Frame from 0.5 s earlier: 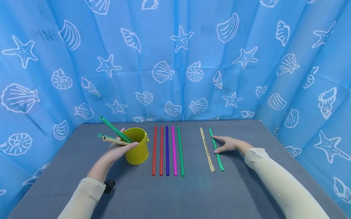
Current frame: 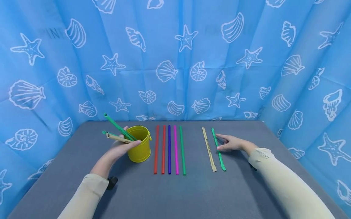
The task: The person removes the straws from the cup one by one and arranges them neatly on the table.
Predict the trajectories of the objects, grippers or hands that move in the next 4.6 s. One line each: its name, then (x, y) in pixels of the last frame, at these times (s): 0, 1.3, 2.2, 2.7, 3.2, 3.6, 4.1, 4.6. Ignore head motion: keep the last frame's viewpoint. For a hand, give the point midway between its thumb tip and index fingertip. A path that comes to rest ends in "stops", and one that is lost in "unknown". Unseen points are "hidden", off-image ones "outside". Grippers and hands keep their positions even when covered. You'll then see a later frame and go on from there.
tan paper-wrapped straw: (121, 139) (121, 139) (119, 140) (122, 141) (131, 139) (142, 124) (163, 105) (189, 118)
right hand: (220, 141) (146, 133) (125, 142) (126, 143) (131, 140) (145, 123) (166, 101) (190, 104)

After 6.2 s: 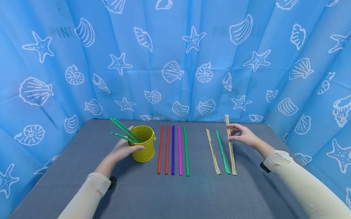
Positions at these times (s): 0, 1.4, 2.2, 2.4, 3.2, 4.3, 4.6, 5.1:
right hand: (231, 132) (229, 146) (231, 142) (231, 139) (196, 128) (152, 136) (143, 136) (126, 137)

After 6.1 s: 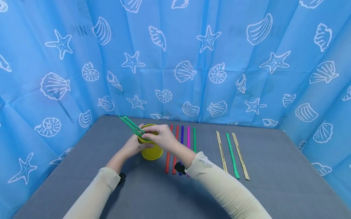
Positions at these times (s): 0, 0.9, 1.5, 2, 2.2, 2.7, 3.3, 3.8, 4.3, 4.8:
green paper-wrapped straw: (144, 136) (172, 113) (219, 127) (234, 136) (240, 138) (246, 141) (253, 149) (250, 152) (249, 157) (248, 158)
right hand: (145, 134) (180, 102) (219, 104) (233, 116) (239, 119) (249, 124) (253, 131) (249, 135) (248, 140) (248, 149)

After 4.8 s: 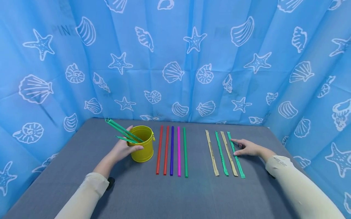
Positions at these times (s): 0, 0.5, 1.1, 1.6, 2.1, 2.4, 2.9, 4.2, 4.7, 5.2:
green paper-wrapped straw: (128, 140) (128, 140) (128, 140) (128, 140) (128, 140) (128, 140) (128, 140) (128, 140) (134, 138) (145, 126)
right hand: (235, 146) (235, 147) (237, 145) (238, 141) (224, 137) (211, 132) (188, 129) (131, 141) (134, 139) (145, 123)

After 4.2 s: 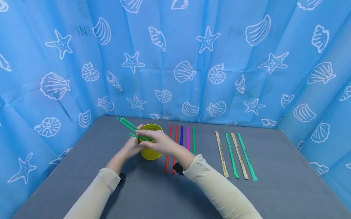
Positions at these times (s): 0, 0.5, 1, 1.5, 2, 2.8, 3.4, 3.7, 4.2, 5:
green paper-wrapped straw: (139, 137) (144, 136) (155, 125) (170, 111) (189, 111) (221, 136) (240, 136) (245, 135) (252, 143) (255, 153)
right hand: (142, 138) (145, 137) (156, 122) (175, 105) (195, 106) (222, 121) (241, 124) (247, 126) (253, 133) (253, 142)

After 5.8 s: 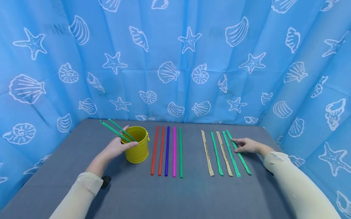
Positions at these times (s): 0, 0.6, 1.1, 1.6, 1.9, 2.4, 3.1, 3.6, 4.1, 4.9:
right hand: (236, 145) (237, 145) (239, 147) (238, 147) (239, 147) (241, 148) (239, 134) (211, 124) (178, 120) (136, 119)

